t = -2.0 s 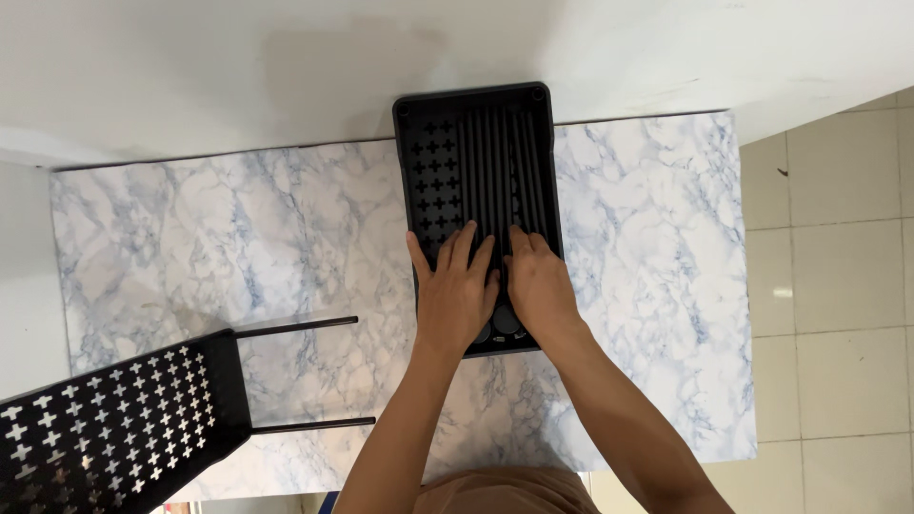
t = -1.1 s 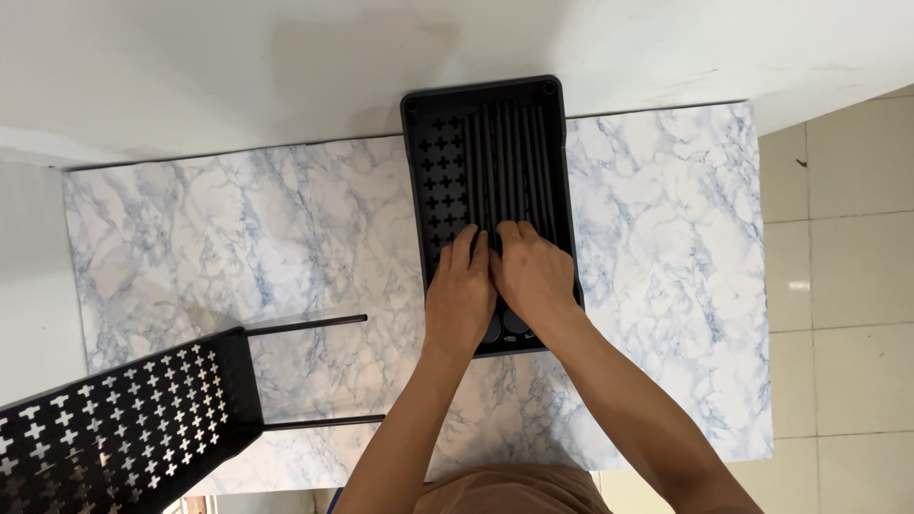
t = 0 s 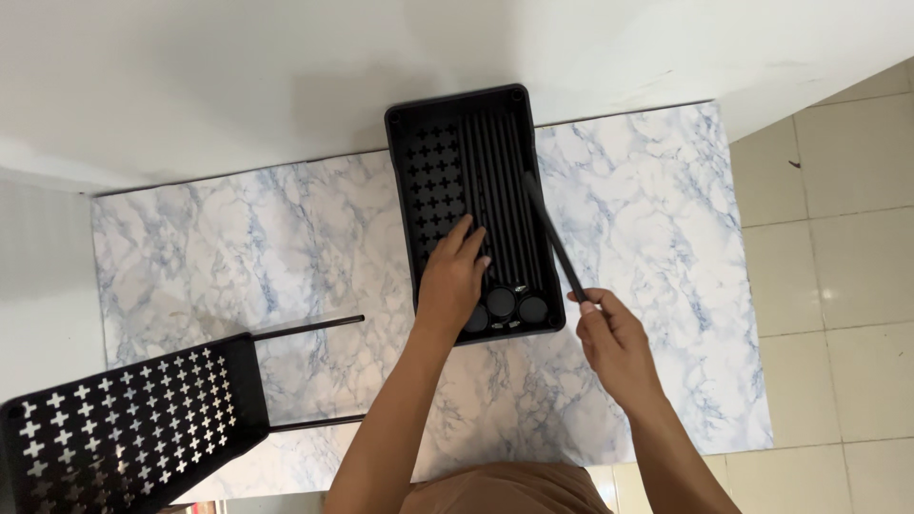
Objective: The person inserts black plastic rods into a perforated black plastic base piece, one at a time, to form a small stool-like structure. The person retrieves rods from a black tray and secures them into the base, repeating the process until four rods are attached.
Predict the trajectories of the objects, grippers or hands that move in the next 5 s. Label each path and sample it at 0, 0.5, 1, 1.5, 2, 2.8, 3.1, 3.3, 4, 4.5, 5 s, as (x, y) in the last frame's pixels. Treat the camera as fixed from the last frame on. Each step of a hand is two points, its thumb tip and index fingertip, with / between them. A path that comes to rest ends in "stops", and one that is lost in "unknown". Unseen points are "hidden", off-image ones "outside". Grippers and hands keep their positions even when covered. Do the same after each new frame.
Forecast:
black perforated basket base with rods: (136, 425) (136, 425) (136, 425) (136, 425) (136, 425) (176, 512) outside outside outside outside outside
black plastic rod: (557, 243) (537, 271) (415, 433) outside (271, 475) (270, 472) (241, 467) (228, 468) (219, 447) (222, 446) (209, 451)
left hand: (484, 259)/(480, 229) (460, 298)/(457, 270) (343, 424)/(344, 392) outside (51, 505)/outside (145, 509)/(107, 448) outside/(101, 472) outside/(106, 471) (158, 510)/(121, 464) outside/(120, 464) (149, 512)/(114, 467)
right hand: (585, 306)/(567, 299) (570, 337)/(551, 331) (466, 455)/(469, 444) outside (273, 493)/(277, 466) (248, 481)/(241, 449) (216, 482)/(208, 452) (206, 482)/(192, 456) (205, 459)/(161, 449) (188, 465)/(165, 447) (172, 476)/(158, 451)

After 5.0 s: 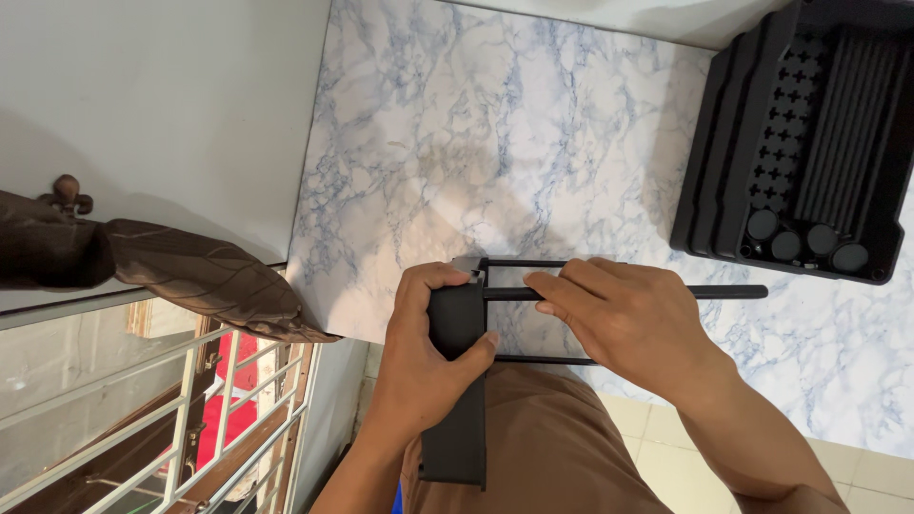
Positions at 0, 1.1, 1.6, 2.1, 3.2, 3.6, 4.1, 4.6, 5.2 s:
right hand: (541, 308)/(536, 278) (500, 308)/(503, 292) (560, 313)/(569, 290) (581, 308)/(587, 279) (564, 317)/(569, 277) (491, 306)/(497, 294) (510, 315)/(520, 285) (529, 310)/(541, 289) (643, 304)/(657, 280)

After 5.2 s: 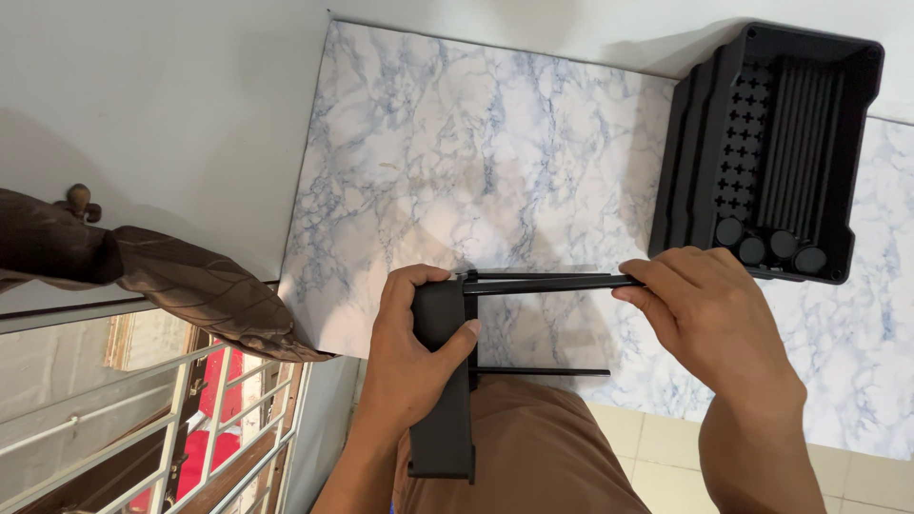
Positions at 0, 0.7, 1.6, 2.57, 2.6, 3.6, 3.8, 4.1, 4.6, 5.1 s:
left hand: (470, 327)/(444, 278) (465, 322)/(437, 276) (478, 322)/(450, 276) (474, 323)/(444, 276) (474, 323)/(444, 276) (478, 324)/(407, 276) (480, 323)/(414, 278) (484, 324)/(433, 269) (487, 325)/(434, 272) (485, 327)/(435, 277)
right hand: (618, 291)/(630, 268) (603, 299)/(613, 262) (483, 296)/(490, 292) (522, 296)/(529, 276) (523, 297)/(529, 274) (618, 290)/(632, 266) (621, 291)/(626, 264) (560, 312)/(562, 276) (507, 299)/(495, 285) (506, 305)/(514, 283)

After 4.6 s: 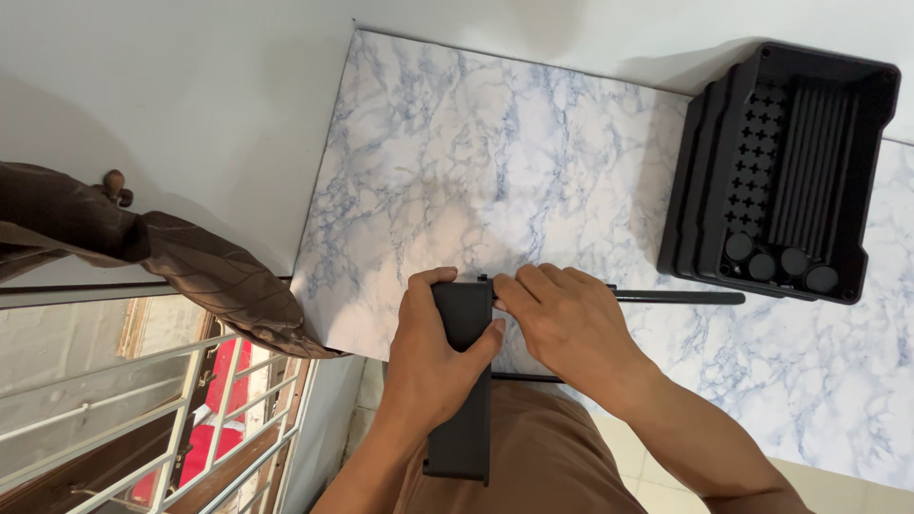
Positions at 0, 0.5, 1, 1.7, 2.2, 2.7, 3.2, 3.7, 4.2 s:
black perforated basket base with rods: (460, 380) (458, 382) (452, 381) (447, 380) (445, 380) (453, 387) (462, 384) (458, 379) (447, 363)
black plastic rod: (618, 296) (615, 299) (611, 299) (602, 298) (599, 293) (612, 305) (619, 302) (612, 291) (594, 271)
left hand: (495, 327)/(445, 273) (493, 329)/(446, 278) (492, 326)/(441, 273) (482, 327)/(437, 278) (478, 327)/(433, 278) (491, 332)/(444, 280) (503, 329)/(453, 275) (495, 327)/(456, 276) (479, 311)/(447, 269)
right hand: (515, 302)/(505, 288) (515, 308)/(524, 287) (543, 305)/(559, 297) (639, 306)/(650, 286) (633, 300)/(643, 279) (516, 322)/(518, 288) (509, 308)/(513, 298) (552, 304)/(561, 277) (579, 279)/(588, 249)

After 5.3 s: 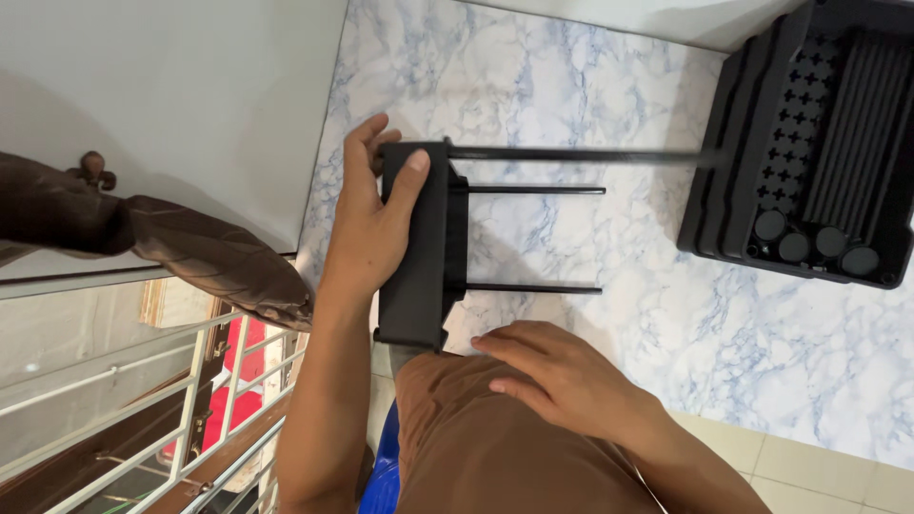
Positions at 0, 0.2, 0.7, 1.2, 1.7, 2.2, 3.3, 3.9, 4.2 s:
black plastic rod: (588, 156) (570, 152) (568, 143) (589, 167) stops
left hand: (419, 161)/(383, 120) (418, 211)/(368, 149) (369, 311)/(371, 266) (385, 368)/(382, 320) (461, 405)/(465, 401) (633, 358)/(630, 354) (800, 218)/(800, 194) (803, 211)/(780, 205) (801, 209)/(775, 209)
right hand: (495, 388)/(480, 344) (488, 409)/(467, 352) (483, 431)/(466, 368) (497, 451)/(490, 396) (543, 464)/(541, 432) (747, 398)/(740, 380) (836, 262)/(826, 254) (830, 243)/(824, 235) (832, 243)/(828, 234)

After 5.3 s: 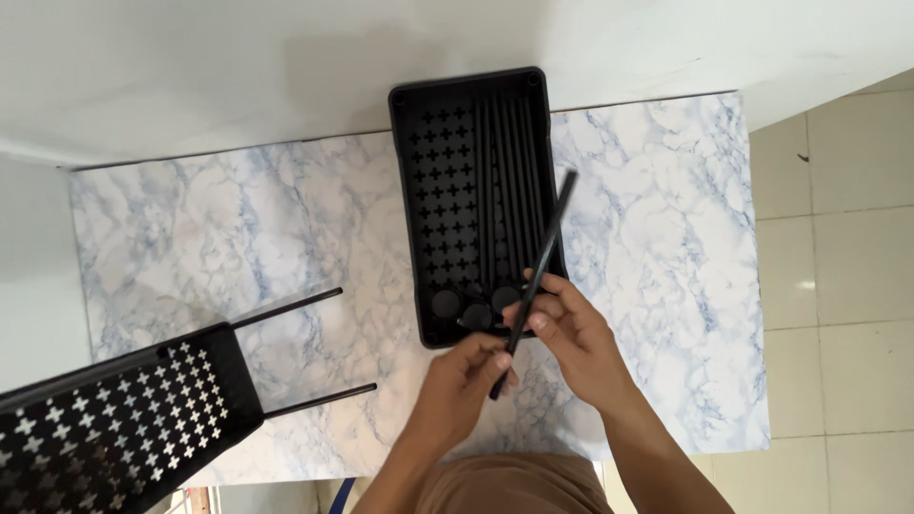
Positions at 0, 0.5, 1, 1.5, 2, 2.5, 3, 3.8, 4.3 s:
black perforated basket base with rods: (131, 421) (131, 421) (131, 421) (131, 421) (136, 420) (152, 415) stops
black plastic rod: (79, 380) (79, 380) (79, 380) (79, 380) (78, 379) (118, 356) (124, 350) (131, 355) (133, 356)
black plastic rod: (533, 284) (547, 366) (485, 410) outside outside outside outside outside outside
left hand: (508, 356)/(515, 354) (512, 463)/(512, 440) outside/(439, 484) outside outside outside/(14, 479) (59, 512)/(30, 486) outside/(31, 490) outside/(34, 490)
right hand: (535, 316)/(525, 278) (550, 372)/(521, 343) (496, 439)/(483, 409) outside outside outside outside outside outside

